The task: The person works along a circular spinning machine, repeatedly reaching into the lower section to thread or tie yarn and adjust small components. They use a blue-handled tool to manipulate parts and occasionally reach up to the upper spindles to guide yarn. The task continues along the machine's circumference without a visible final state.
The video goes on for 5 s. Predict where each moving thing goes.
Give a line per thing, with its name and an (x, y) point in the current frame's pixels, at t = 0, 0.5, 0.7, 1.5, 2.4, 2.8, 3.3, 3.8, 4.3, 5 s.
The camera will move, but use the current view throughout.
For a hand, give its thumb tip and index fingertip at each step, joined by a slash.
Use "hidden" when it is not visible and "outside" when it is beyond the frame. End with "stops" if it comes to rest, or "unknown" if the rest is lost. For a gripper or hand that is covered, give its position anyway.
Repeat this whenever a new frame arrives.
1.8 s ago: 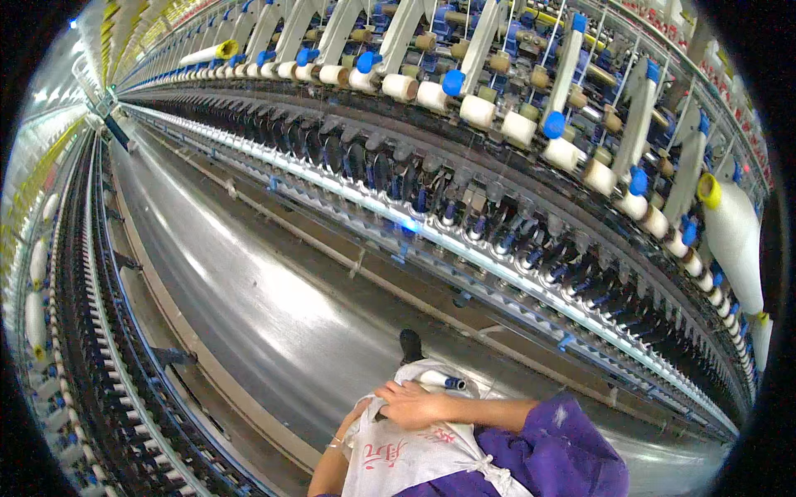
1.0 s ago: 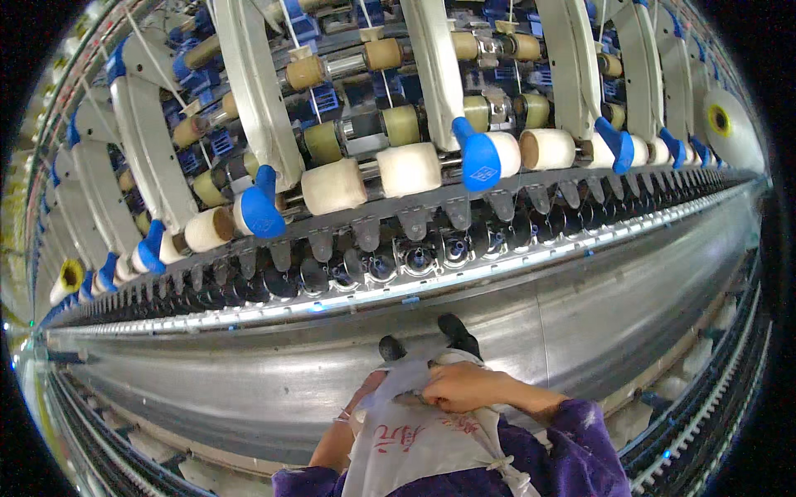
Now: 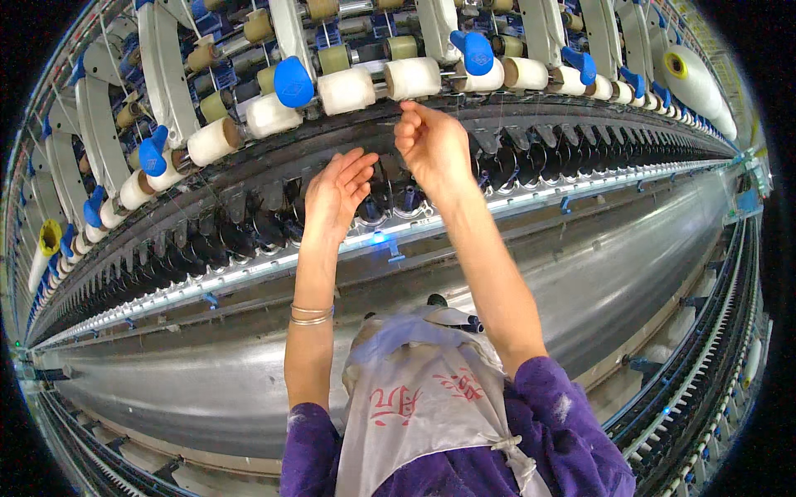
blue bobbin with white yarn: hidden hidden hidden (441, 192) (413, 317) (410, 321) (411, 316) (410, 307) (404, 304) (424, 326)
left hand: (340, 154)/(361, 153) (389, 128)/(405, 129) (397, 103)/(411, 104) (407, 257)/(394, 234) (382, 237)/(406, 239) (393, 245)/(407, 254) (379, 249)/(407, 248) (393, 256)/(400, 260) (373, 258)/(400, 254) (446, 319)/(454, 313)
right hand: (402, 104)/(389, 103) (451, 205)/(438, 216) (467, 183)/(448, 193) (434, 362)/(433, 357) (445, 329)/(443, 326) (445, 353)/(425, 338) (460, 357)/(462, 362) (442, 349)/(431, 337) (441, 348)/(434, 341) (488, 279)/(487, 289)

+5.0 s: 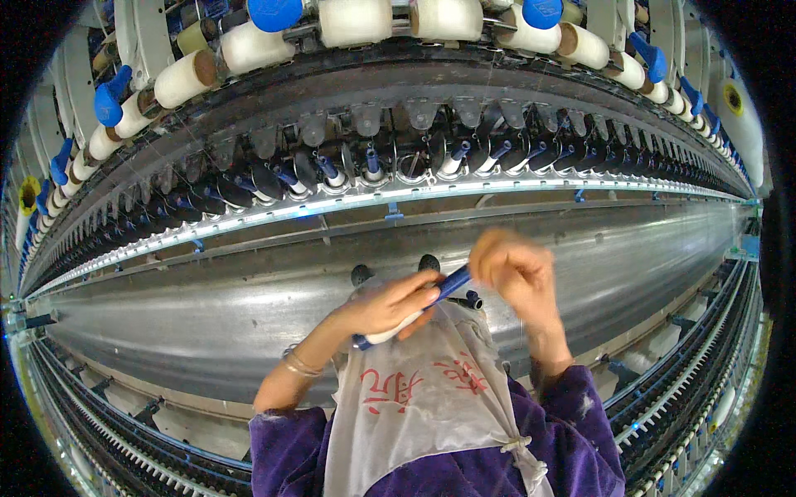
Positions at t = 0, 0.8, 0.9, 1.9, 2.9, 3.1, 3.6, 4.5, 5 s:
blue bobbin with white yarn: (413, 307) (244, 251) (243, 252) (418, 155) (412, 162) stops
blue bobbin with white yarn: (372, 163) (372, 163) (372, 163) (372, 163) (372, 163) (372, 163) (372, 163) (353, 322) (397, 314)
left hand: (438, 300)/(447, 293) (245, 251)/(237, 241) (246, 247)/(237, 237) (420, 164)/(415, 147) (384, 298)/(396, 292) (382, 302)/(395, 297) (369, 245)/(369, 234) (318, 233)/(350, 233) (408, 290)/(423, 297)
right hand: (490, 270)/(488, 280) (423, 183)/(421, 174) (425, 181)/(421, 172) (522, 41)/(466, 60) outside outside outside (390, 294)/(374, 288) (498, 207)/(490, 211)

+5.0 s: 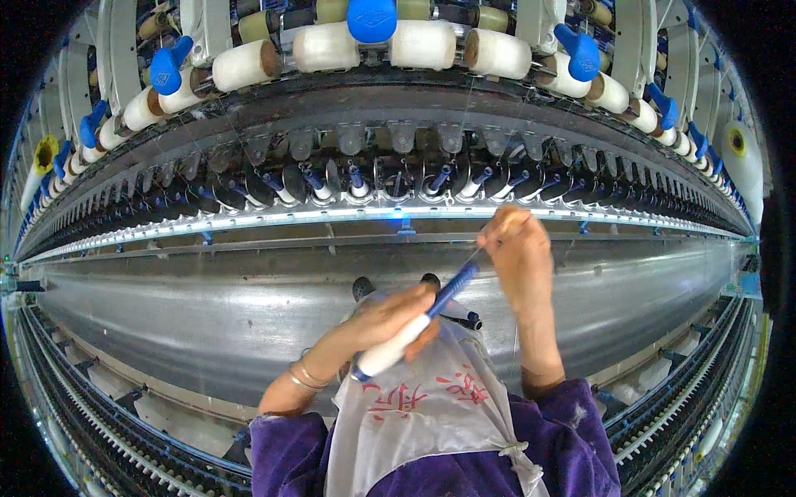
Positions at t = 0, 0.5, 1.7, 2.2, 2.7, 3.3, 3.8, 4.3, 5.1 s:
blue bobbin with white yarn: (414, 323) (216, 298) (328, 259) (340, 270) (385, 157) (393, 182) (393, 182) (393, 182) hidden
left hand: (427, 301)/(438, 310) (200, 273)/(204, 275) (283, 251)/(301, 246) (296, 260)/(311, 255) (389, 162)/(383, 153) (383, 255)/(380, 242) (382, 308)/(392, 302) (377, 310)/(386, 305) (341, 188)/(353, 216)
right hand: (517, 230)/(509, 234) (395, 246)/(409, 205) (416, 251)/(416, 256) (407, 247)/(405, 265) (421, 141)/(412, 125) (492, 117)/(478, 107) (486, 23)/(499, 23) (451, 131)/(453, 130) (453, 286)/(448, 281)

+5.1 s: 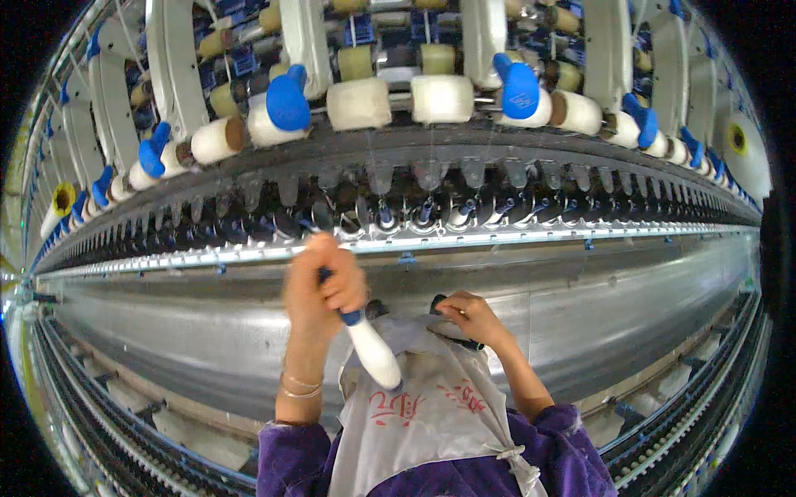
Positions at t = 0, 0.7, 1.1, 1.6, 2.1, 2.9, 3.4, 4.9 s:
blue bobbin with white yarn: (362, 333) (313, 332) (208, 307) (207, 322) (199, 321) (342, 214) (335, 220) (335, 220)
blue bobbin with white yarn: (386, 217) (386, 217) (386, 217) (386, 217) (386, 217) (386, 217) (386, 217) (224, 305)
left hand: (311, 240)/(323, 265) (337, 295)/(352, 305) (222, 304)/(221, 298) (194, 300)/(198, 302) (198, 299)/(192, 294) (362, 219)/(356, 202) (331, 333)/(340, 330) (193, 241)/(208, 258)
right hand: (445, 314)/(439, 310) (391, 276)/(386, 285) (432, 255)/(435, 254) (339, 266)/(358, 220) (347, 256)/(359, 225) (241, 173)/(249, 175) (337, 278)/(342, 274) (254, 66)/(264, 56)

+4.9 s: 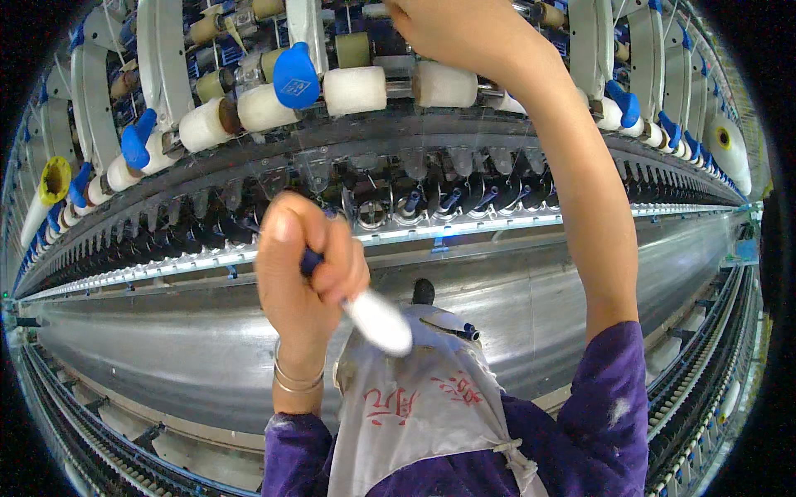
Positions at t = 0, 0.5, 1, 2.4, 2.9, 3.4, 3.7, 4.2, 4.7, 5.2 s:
blue bobbin with white yarn: (348, 298) (369, 337) (338, 334) (375, 197) (350, 198) (342, 304) (369, 349) (245, 325) (243, 307) (241, 308)
left hand: (301, 216)/(321, 239) (326, 258)/(355, 259) (335, 346)/(333, 334) (380, 202)/(375, 183) (359, 187)/(346, 174) (308, 220)/(318, 232) (372, 349)/(375, 342) (221, 293)/(226, 293) (232, 291)/(227, 288) (236, 296)/(230, 292)
right hand: (401, 23)/(407, 16) (385, 327)/(376, 321) (518, 211)/(515, 211) (377, 154)/(369, 168) (408, 124)/(375, 153) (421, 316)/(420, 316) (518, 214)/(512, 233) (367, 250)/(374, 216) (369, 232)/(371, 212) (376, 234)/(377, 220)

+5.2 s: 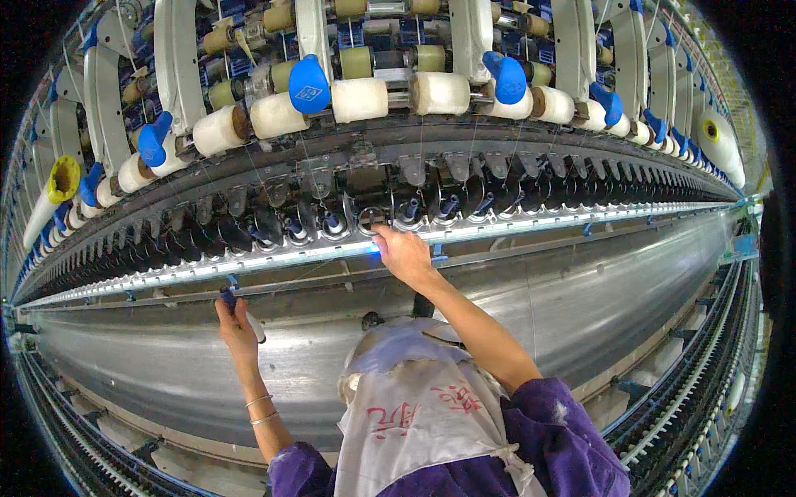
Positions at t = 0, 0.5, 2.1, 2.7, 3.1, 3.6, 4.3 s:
blue bobbin with white yarn: (243, 316) (370, 197) hidden (379, 315) (378, 325) (289, 299) (222, 346)
left hand: (237, 303)/(232, 300) (373, 212)/(367, 193) (384, 227)/(369, 205) (386, 295)/(392, 304) (323, 356)/(338, 339) (290, 308)/(282, 294) (203, 317)/(205, 320)
right hand: (376, 242)/(377, 228) (387, 179)/(392, 162) (397, 279)/(403, 276) (393, 323)/(388, 299) (417, 327)/(423, 320) (499, 235)/(488, 241) (360, 266)/(379, 222)

